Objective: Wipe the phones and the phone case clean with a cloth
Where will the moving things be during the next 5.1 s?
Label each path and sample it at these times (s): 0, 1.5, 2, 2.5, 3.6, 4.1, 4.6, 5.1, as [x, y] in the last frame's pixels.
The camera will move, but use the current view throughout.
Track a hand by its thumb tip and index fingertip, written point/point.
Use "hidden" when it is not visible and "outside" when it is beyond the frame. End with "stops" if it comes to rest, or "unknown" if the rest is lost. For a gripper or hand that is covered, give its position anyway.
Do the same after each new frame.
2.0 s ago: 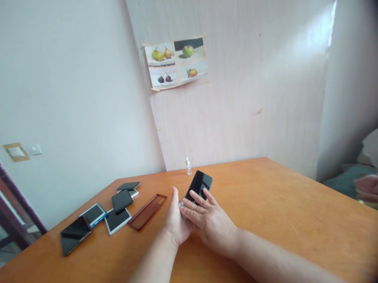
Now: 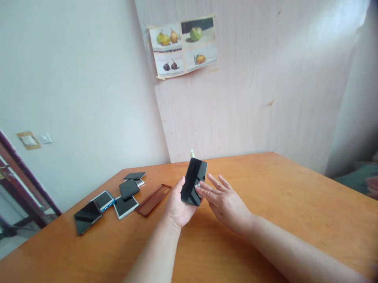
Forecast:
teal smartphone with black screen: [194, 182] [198, 183] [201, 185] [205, 188] [199, 185] [199, 184] [206, 192] [212, 194]
small grey cleaning cloth: [198, 186] [192, 193] [191, 196] [198, 186] [201, 185] [207, 184] [225, 173] [231, 177]
left hand: [187, 179]/[196, 178] [189, 180]/[200, 180] [192, 181]/[204, 182] [196, 183]/[206, 185] [191, 180]/[202, 181] [190, 180]/[201, 180] [199, 184]/[209, 188] [205, 188]/[209, 190]
right hand: [212, 200]/[198, 189] [207, 204]/[193, 194] [206, 208]/[191, 198] [211, 200]/[197, 188] [214, 198]/[200, 187] [212, 191]/[206, 186] [222, 174]/[222, 178] [226, 177]/[229, 182]

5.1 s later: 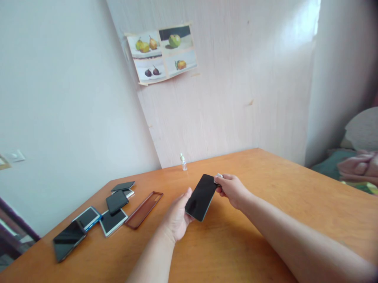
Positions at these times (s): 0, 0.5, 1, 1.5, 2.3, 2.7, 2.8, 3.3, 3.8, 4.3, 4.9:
teal smartphone with black screen: [202, 197] [202, 194] [203, 189] [204, 189] [203, 190] [202, 188] [200, 188] [197, 189] [193, 187] [193, 187] [198, 190]
small grey cleaning cloth: [219, 177] [218, 178] [202, 200] [203, 201] [217, 178] [207, 189] [211, 181] [215, 179] [217, 171] [214, 173] [208, 182]
left hand: [194, 192]/[199, 193] [206, 212]/[199, 195] [203, 208]/[203, 198] [202, 210]/[202, 197] [202, 208]/[200, 197] [195, 198]/[199, 197] [194, 199]/[198, 197] [187, 190]/[201, 194] [183, 187]/[199, 195] [184, 187]/[201, 195] [187, 189]/[204, 198]
right hand: [214, 178]/[218, 182] [214, 175]/[216, 180] [198, 190]/[200, 206] [198, 190]/[202, 205] [209, 174]/[212, 185] [201, 186]/[205, 196] [208, 177]/[209, 187] [209, 176]/[211, 184] [214, 173]/[215, 172] [214, 173]/[214, 171] [208, 184]/[207, 185]

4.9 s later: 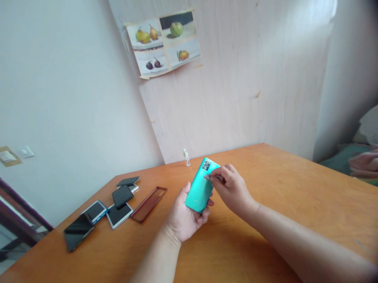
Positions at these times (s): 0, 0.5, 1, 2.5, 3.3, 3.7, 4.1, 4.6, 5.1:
teal smartphone with black screen: [202, 186] [203, 188] [205, 190] [206, 190] [202, 187] [201, 186] [202, 187] [202, 186] [195, 181]
small grey cleaning cloth: [213, 178] [214, 170] [214, 170] [220, 167] [222, 171] [211, 180] [205, 190] [204, 191] [215, 178]
left hand: [191, 184]/[208, 194] [194, 186]/[210, 196] [194, 186]/[210, 197] [197, 189]/[206, 196] [192, 188]/[203, 193] [190, 186]/[206, 192] [191, 186]/[208, 193] [192, 185]/[209, 193] [186, 184]/[199, 187]
right hand: [212, 180]/[211, 180] [217, 172]/[220, 173] [216, 170]/[223, 163] [219, 165]/[219, 173] [220, 163]/[219, 170] [208, 177]/[207, 187] [203, 188]/[202, 196] [203, 187]/[202, 193] [214, 179]/[213, 179]

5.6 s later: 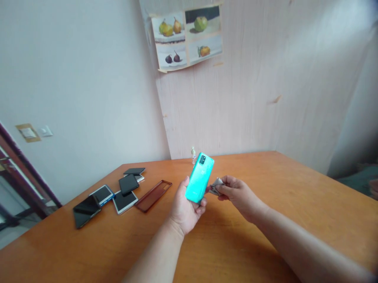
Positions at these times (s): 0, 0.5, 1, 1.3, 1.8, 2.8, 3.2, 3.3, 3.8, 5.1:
teal smartphone with black screen: [200, 178] [201, 178] [200, 178] [210, 183] [206, 183] [211, 186] stops
small grey cleaning cloth: [216, 186] [217, 190] [214, 184] [223, 175] [210, 185] [218, 180] [206, 199] [214, 185] [208, 194] [212, 188]
left hand: [189, 178]/[204, 182] [189, 178]/[209, 181] [188, 178]/[206, 181] [196, 180]/[212, 187] [195, 179]/[210, 188] [199, 182]/[215, 190] [199, 182]/[214, 193] [200, 182]/[216, 192] [200, 182]/[216, 193] [202, 184]/[216, 192]
right hand: [216, 185]/[218, 187] [214, 186]/[214, 186] [216, 185]/[214, 186] [227, 172]/[227, 175] [212, 195]/[207, 190] [223, 177]/[218, 181] [210, 191]/[207, 193] [219, 181]/[214, 183] [210, 189]/[209, 190] [216, 182]/[212, 185]

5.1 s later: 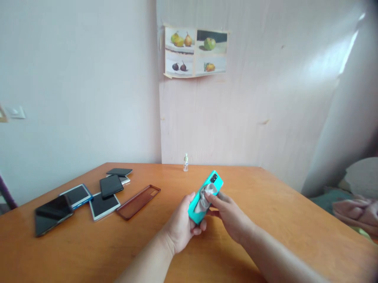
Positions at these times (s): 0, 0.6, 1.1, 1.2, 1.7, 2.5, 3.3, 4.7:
teal smartphone with black screen: [206, 197] [204, 196] [203, 196] [205, 199] [202, 197] [198, 195] [199, 190] [199, 211]
small grey cleaning cloth: [205, 198] [204, 200] [203, 200] [216, 187] [212, 189] [205, 199] [222, 189] [222, 188]
left hand: [195, 193]/[208, 202] [195, 192]/[207, 200] [195, 193]/[207, 201] [196, 194]/[209, 202] [193, 193]/[206, 199] [192, 192]/[203, 196] [196, 197]/[196, 201] unknown
right hand: [209, 192]/[205, 196] [207, 193]/[206, 197] [207, 193]/[205, 195] [218, 183]/[213, 189] [215, 184]/[211, 188] [208, 193]/[206, 193] [225, 184]/[223, 188] [223, 186]/[224, 190]

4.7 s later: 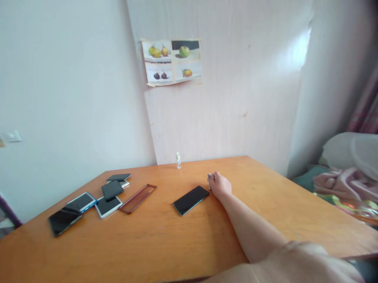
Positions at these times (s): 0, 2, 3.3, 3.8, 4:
small grey cleaning cloth: [210, 178] [211, 181] [202, 191] [191, 201] [202, 195]
right hand: [210, 176]/[212, 180] [212, 176]/[213, 181] [206, 189]/[203, 190] [192, 201]/[193, 204] [203, 192]/[202, 194]

